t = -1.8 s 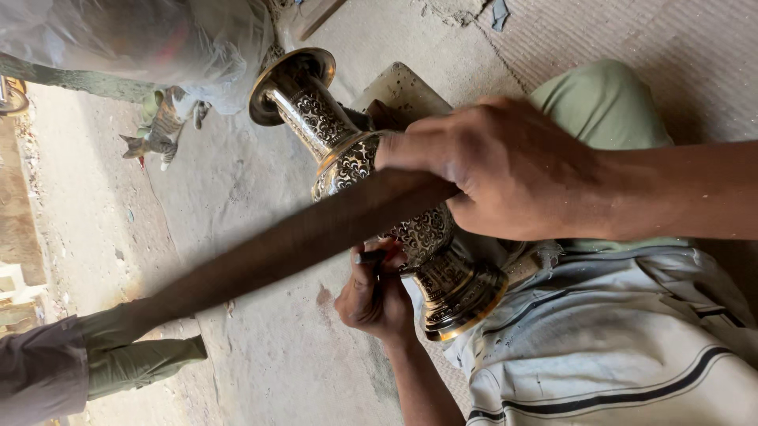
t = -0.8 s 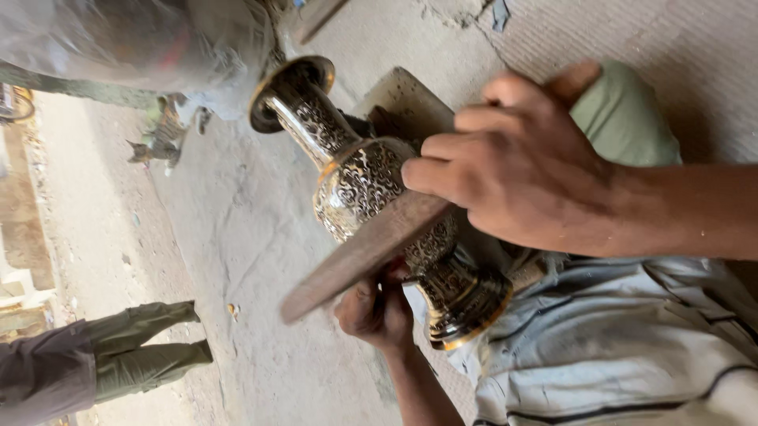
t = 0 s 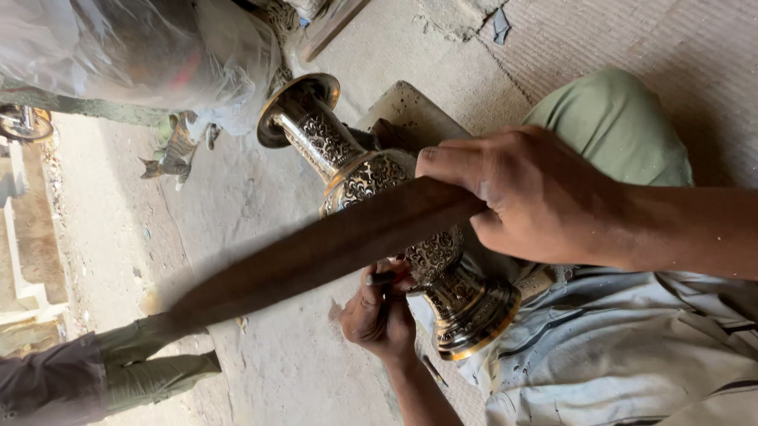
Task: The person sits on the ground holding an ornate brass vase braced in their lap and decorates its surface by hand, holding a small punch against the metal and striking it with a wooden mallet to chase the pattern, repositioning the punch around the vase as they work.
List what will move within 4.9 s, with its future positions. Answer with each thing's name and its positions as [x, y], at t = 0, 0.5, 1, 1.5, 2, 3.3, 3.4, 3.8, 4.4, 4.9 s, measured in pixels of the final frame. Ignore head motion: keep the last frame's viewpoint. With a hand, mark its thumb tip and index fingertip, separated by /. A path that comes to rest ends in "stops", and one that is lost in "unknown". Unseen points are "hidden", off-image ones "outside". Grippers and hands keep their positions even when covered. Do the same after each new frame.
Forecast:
wooden mallet stick: [361, 234] [430, 223] [397, 210] [364, 108] [327, 161] [363, 189] [314, 196] [289, 217] [389, 209] [479, 174]
small metal punch with red band: [388, 276] [392, 284] [388, 270] [379, 261] [363, 261] [362, 256] [367, 257] [362, 261] [375, 256] [403, 228]
left hand: [387, 279]/[372, 266] [386, 280]/[380, 275] [393, 271]/[370, 256] [387, 268]/[355, 244] [376, 264]/[341, 249] [370, 265]/[336, 247] [378, 262]/[341, 243] [383, 265]/[353, 243] [382, 263]/[349, 242] [398, 243]/[404, 200]
right hand: [463, 186]/[445, 192] [483, 185]/[466, 191] [452, 188]/[431, 189] [413, 184]/[380, 151] [406, 155]/[373, 134] [413, 155]/[378, 161] [418, 150]/[367, 164] [436, 149]/[374, 139] [430, 164]/[388, 166] [515, 206]/[513, 163]

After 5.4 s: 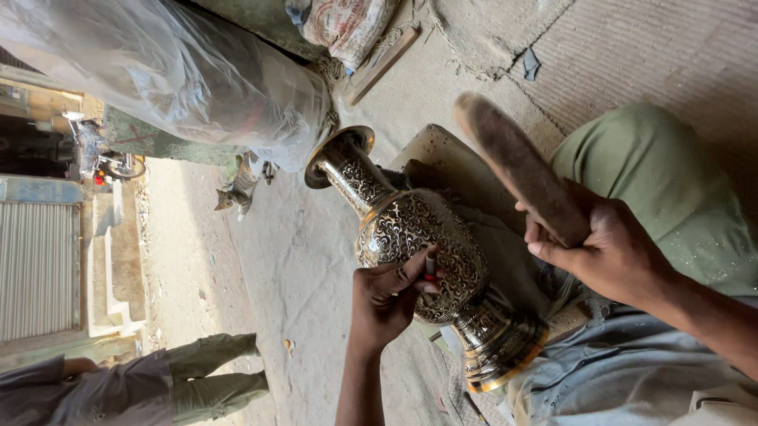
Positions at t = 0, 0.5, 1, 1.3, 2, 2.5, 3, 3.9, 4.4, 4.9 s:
wooden mallet stick: [527, 175] [498, 244] [541, 206] [503, 251] [513, 231] [530, 219] [521, 230] [515, 261] [564, 214] [503, 275]
small metal punch with red band: [430, 270] [429, 274] [428, 271] [424, 279] [425, 271] [445, 268] [426, 281] [431, 296] [437, 293] [433, 303]
left hand: [421, 283]/[432, 251] [426, 274]/[435, 260] [420, 283]/[432, 254] [424, 279]/[434, 266] [416, 281]/[427, 255] [428, 280]/[452, 247] [426, 291]/[424, 255] [420, 300]/[432, 282] [422, 299]/[436, 279] [422, 301]/[439, 303]
right hand: [536, 242]/[529, 217] [548, 251]/[535, 224] [544, 252]/[542, 228] [551, 254]/[538, 231] [553, 254]/[549, 229] [558, 245]/[542, 229] [573, 252]/[562, 219] [561, 263]/[542, 234] [563, 267]/[548, 237] [568, 275]/[549, 253]

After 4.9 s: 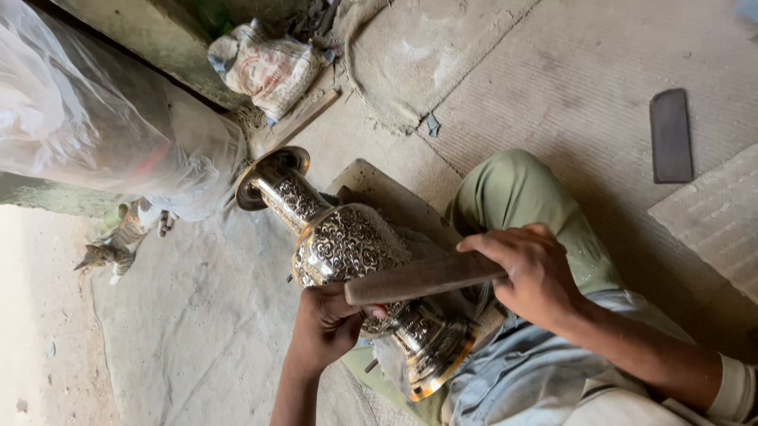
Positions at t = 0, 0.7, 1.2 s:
wooden mallet stick: [438, 275] [454, 262] [488, 222]
left hand: [366, 309]/[387, 302] [365, 309]/[389, 282] [363, 311]/[385, 276]

